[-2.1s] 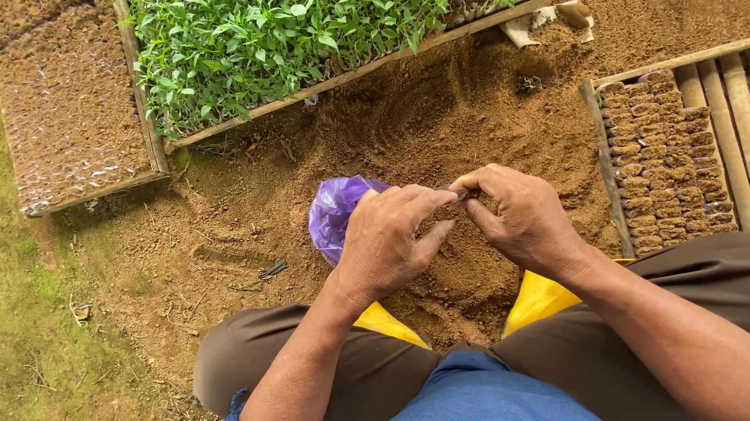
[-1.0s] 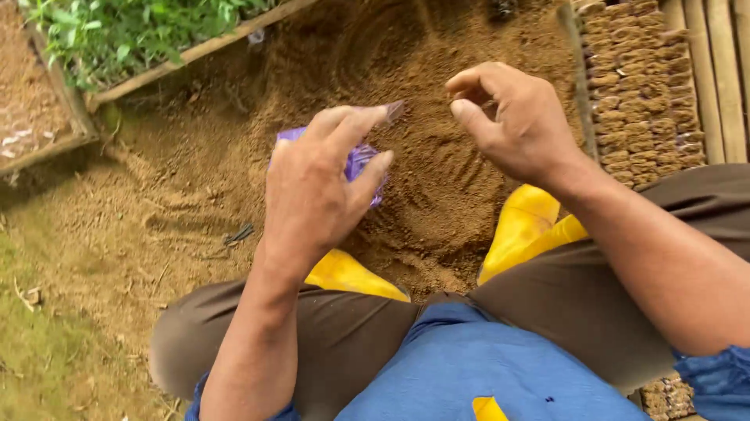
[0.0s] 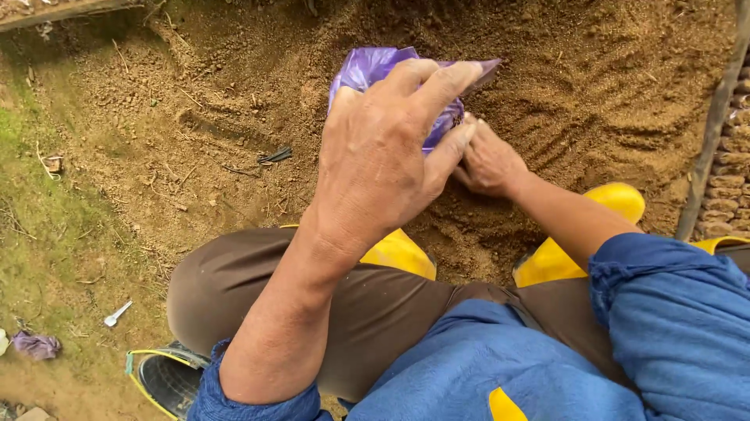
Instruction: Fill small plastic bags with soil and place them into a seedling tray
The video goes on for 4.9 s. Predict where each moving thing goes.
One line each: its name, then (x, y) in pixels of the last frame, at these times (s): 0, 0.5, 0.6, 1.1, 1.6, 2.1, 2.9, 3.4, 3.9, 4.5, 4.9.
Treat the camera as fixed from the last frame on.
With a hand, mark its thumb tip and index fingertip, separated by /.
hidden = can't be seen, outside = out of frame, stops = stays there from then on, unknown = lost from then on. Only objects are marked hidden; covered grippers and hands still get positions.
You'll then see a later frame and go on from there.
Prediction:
small clear plastic seedling bag: (480, 72) (477, 74) (476, 73) (474, 87) (473, 97) (466, 99) (466, 109) (546, 160) (566, 179) stops
left hand: (464, 131)/(481, 62) (462, 125)/(474, 66) (461, 124)/(472, 66) (459, 132)/(468, 79) (454, 136)/(464, 90) (450, 137)/(457, 95) (456, 148)/(471, 110) (513, 193)/(545, 168) (536, 200)/(572, 176) stops
right hand: (448, 166)/(448, 130) (436, 193)/(420, 175) (435, 194)/(420, 178) (437, 200)/(422, 193) (452, 194)/(432, 167) (446, 204)/(432, 190) (480, 116)/(486, 128) outside/(705, 68) (714, 46)/(661, 93) (726, 62)/(674, 114) (727, 70)/(679, 128)

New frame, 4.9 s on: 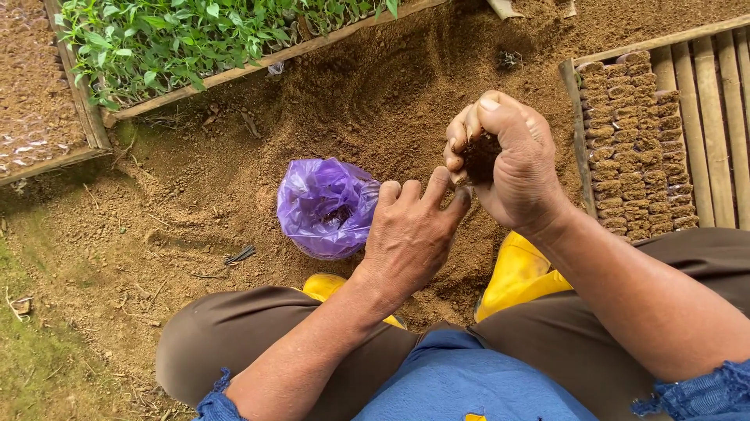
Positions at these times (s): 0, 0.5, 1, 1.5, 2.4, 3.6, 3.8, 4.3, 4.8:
small clear plastic seedling bag: (457, 187) (458, 188) (456, 187) (450, 182) (440, 174) (434, 173) (400, 164) (294, 148) (279, 146)
purple plastic bag: (327, 208) (327, 208) (327, 208) (327, 208) (327, 208) (327, 208) (327, 208) (365, 209) (282, 200)
left hand: (443, 212)/(461, 187) (443, 212)/(458, 190) (442, 213)/(458, 193) (436, 201)/(445, 179) (430, 199)/(449, 172) (436, 202)/(443, 161) (416, 192)/(418, 144) (320, 168)/(303, 127) (309, 164)/(285, 121)
right hand: (484, 102)/(480, 134) (487, 105)/(477, 136) (489, 113)/(475, 140) (492, 167)/(458, 173) (457, 186)/(440, 167) (450, 200)/(414, 164) (457, 140)/(421, 94) (377, 209)/(379, 192) (337, 215)/(346, 218)

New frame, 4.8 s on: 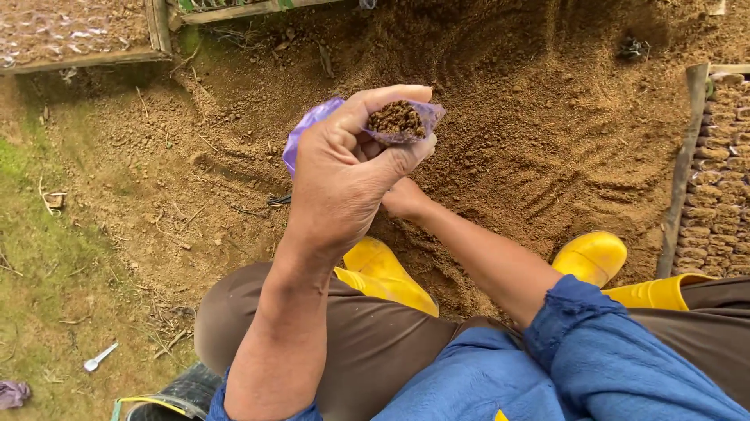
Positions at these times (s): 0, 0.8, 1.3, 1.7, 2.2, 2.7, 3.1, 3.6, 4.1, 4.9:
small clear plastic seedling bag: (401, 120) (425, 104) (449, 145) (485, 180) (501, 195) (501, 183) (513, 190) (510, 189) (523, 216) (523, 213)
left hand: (430, 152)/(421, 91) (449, 132)/(446, 79) (466, 177)/(475, 127) (497, 209)/(507, 166) (511, 222)/(516, 189) (513, 223)/(524, 184) (519, 222)/(529, 188) (518, 221)/(526, 193) (519, 247)/(514, 232) (524, 248)/(535, 219)
right hand: (389, 182)/(398, 187) (443, 145)/(448, 120) (501, 100)/(491, 116) (670, 47)/(622, 94) (594, 88)/(558, 152) (592, 134)/(524, 169) (569, 217)/(526, 170) (573, 210)/(541, 191) (560, 229)/(553, 227) (599, 224)/(536, 211)

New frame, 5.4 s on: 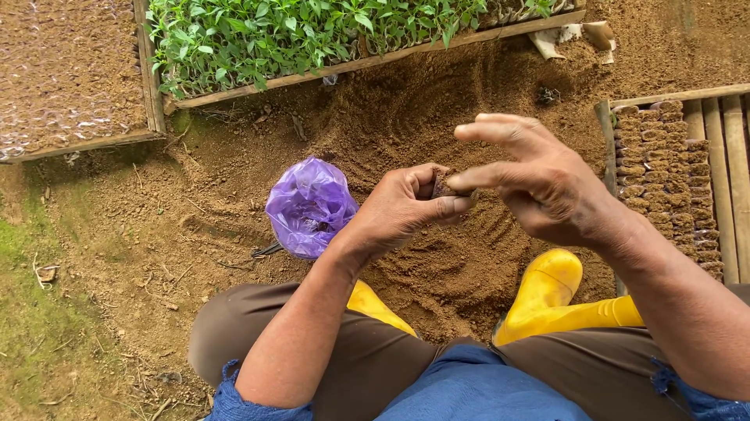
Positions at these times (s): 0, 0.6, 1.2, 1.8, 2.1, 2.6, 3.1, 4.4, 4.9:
small clear plastic seedling bag: (451, 186) (450, 184) (440, 187) (440, 186) (446, 186) (438, 189) (445, 189) outside outside
left hand: (464, 208)/(463, 194) (460, 206)/(462, 189) (454, 197)/(459, 187) (457, 199)/(457, 193) (459, 209)/(462, 186) (453, 199)/(458, 193) (462, 203)/(446, 137) (462, 205)/(441, 161) (484, 213)/(461, 177)
right hand: (516, 187)/(461, 180) (509, 182)/(456, 173) (495, 208)/(434, 170) (492, 202)/(436, 176) (505, 188)/(447, 159) (493, 200)/(433, 176) (491, 173)/(465, 141) outside outside

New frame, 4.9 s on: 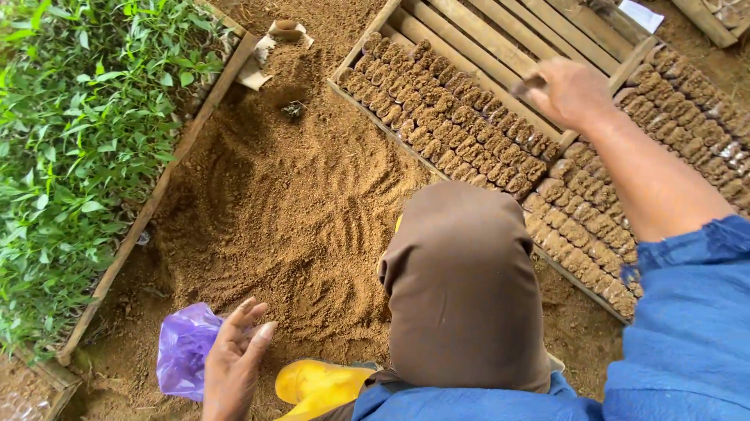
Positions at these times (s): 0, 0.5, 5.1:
small clear plastic seedling bag: (525, 88) (412, 38) hidden
left hand: (269, 331)/(248, 304) (284, 346)/(269, 323) (228, 332)/(224, 320)
right hand: (529, 85)/(530, 82) (420, 33)/(421, 21) unknown

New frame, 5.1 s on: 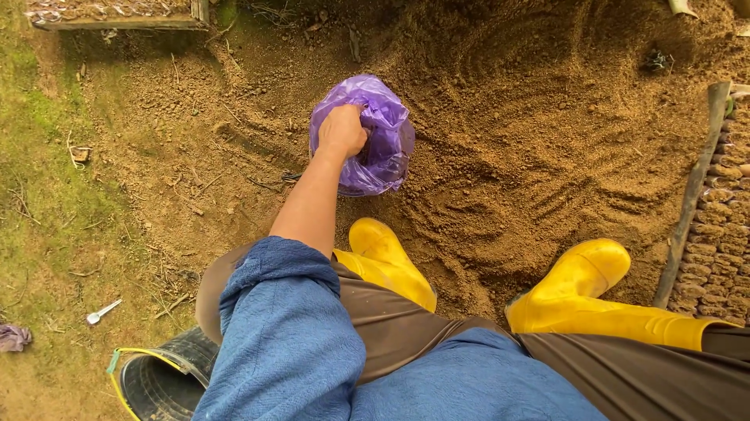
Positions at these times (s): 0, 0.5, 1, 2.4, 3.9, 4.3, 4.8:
small clear plastic seedling bag: hidden hidden (364, 119) (537, 214) (545, 206) (544, 212) (543, 217)
left hand: (360, 130)/(362, 115) (355, 121)/(362, 116) (355, 122)/(355, 126) (527, 232)/(537, 216) (537, 204)/(539, 202) (539, 211)/(538, 209) (536, 213)/(537, 218)

